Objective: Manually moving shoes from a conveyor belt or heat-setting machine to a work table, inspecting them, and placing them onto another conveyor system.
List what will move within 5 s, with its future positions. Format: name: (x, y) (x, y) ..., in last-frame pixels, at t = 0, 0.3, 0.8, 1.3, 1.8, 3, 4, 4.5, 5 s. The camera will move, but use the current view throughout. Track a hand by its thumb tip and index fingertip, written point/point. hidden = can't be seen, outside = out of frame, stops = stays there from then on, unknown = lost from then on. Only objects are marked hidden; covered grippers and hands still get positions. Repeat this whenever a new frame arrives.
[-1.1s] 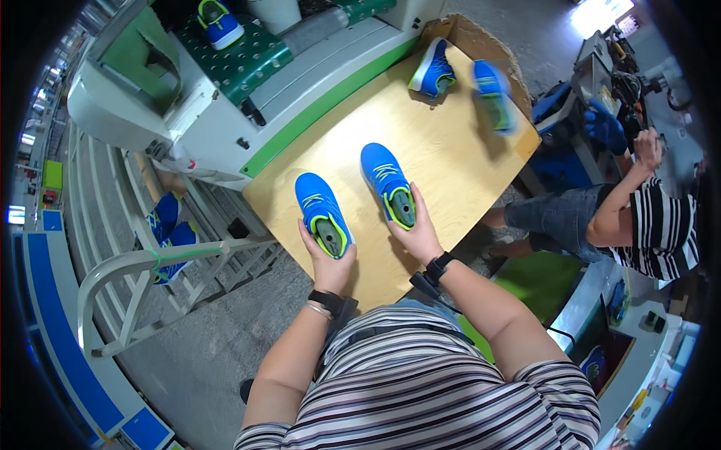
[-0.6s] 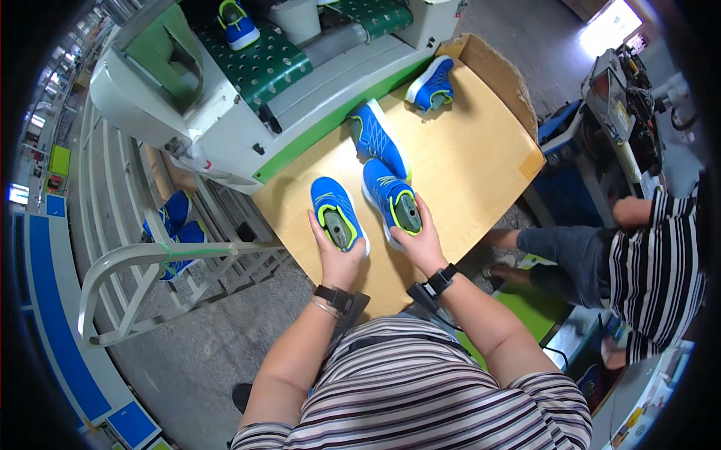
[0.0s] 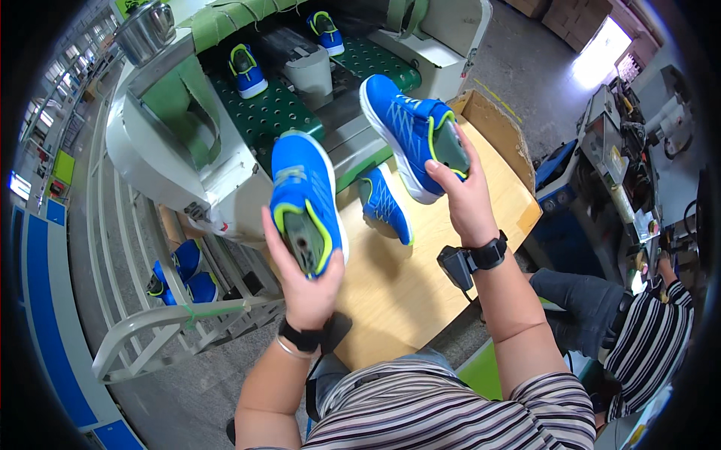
blue sneaker with lime trim: (306, 205) (322, 267) (330, 269) stops
blue sneaker with lime trim: (415, 135) (444, 208) (447, 232) (447, 232) (439, 239) (443, 263) (372, 43) stops
blue sneaker with lime trim: (385, 205) (385, 205) (387, 202) (394, 233) (397, 225) (405, 283) stops
blue sneaker with lime trim: (436, 142) (436, 142) (436, 142) (436, 142) (436, 142) (436, 142) (436, 142) (437, 172) (447, 261)
blue sneaker with lime trim: hidden hidden hidden hidden (590, 248) (468, 178) (266, 61) stops
left hand: (336, 253)/(266, 210) (345, 302)/(298, 280) (354, 322)/(310, 293) (396, 280)/(356, 242) (407, 254)/(377, 224) (443, 202)/(424, 181) (314, 207)/(331, 202) (322, 288)/(336, 282) (347, 314)/(360, 308)
right hand: (431, 163)/(450, 128) (444, 236)/(468, 210) (392, 240)/(409, 207) (444, 210)/(466, 183) (430, 265)/(454, 239) (422, 296)/(448, 270) (403, 83)/(411, 72) (425, 193)/(432, 177) (442, 297)/(480, 260)

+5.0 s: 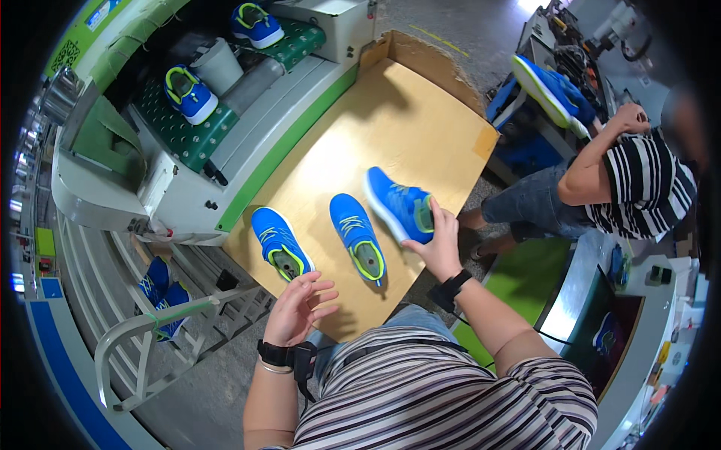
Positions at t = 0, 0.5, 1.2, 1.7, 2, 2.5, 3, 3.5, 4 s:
blue sneaker with lime trim: (357, 236) (357, 236) (210, 131) (191, 117) (178, 111) stops
blue sneaker with lime trim: (399, 207) (394, 210) (361, 224) (267, 21) (260, 25) stops
blue sneaker with lime trim: (552, 93) (552, 93) (552, 93) (552, 93) (552, 93) (383, 219) (368, 235) (355, 243) (388, 236)
left hand: (305, 284)/(319, 275) (318, 277)/(325, 262) (192, 151)/(230, 127) (202, 166)/(228, 145) (192, 173)/(223, 150) (306, 229)/(322, 219) (376, 293)/(373, 285) (332, 282)/(344, 286) (346, 286)/(348, 287)
right hand: (408, 245)/(437, 198) (403, 220)/(405, 205) (379, 240)/(388, 219) (291, 39)/(304, 21) (375, 72)/(382, 79) (385, 216)/(391, 193) (370, 255)/(386, 218) (366, 272)/(374, 232) (403, 252)/(407, 233)

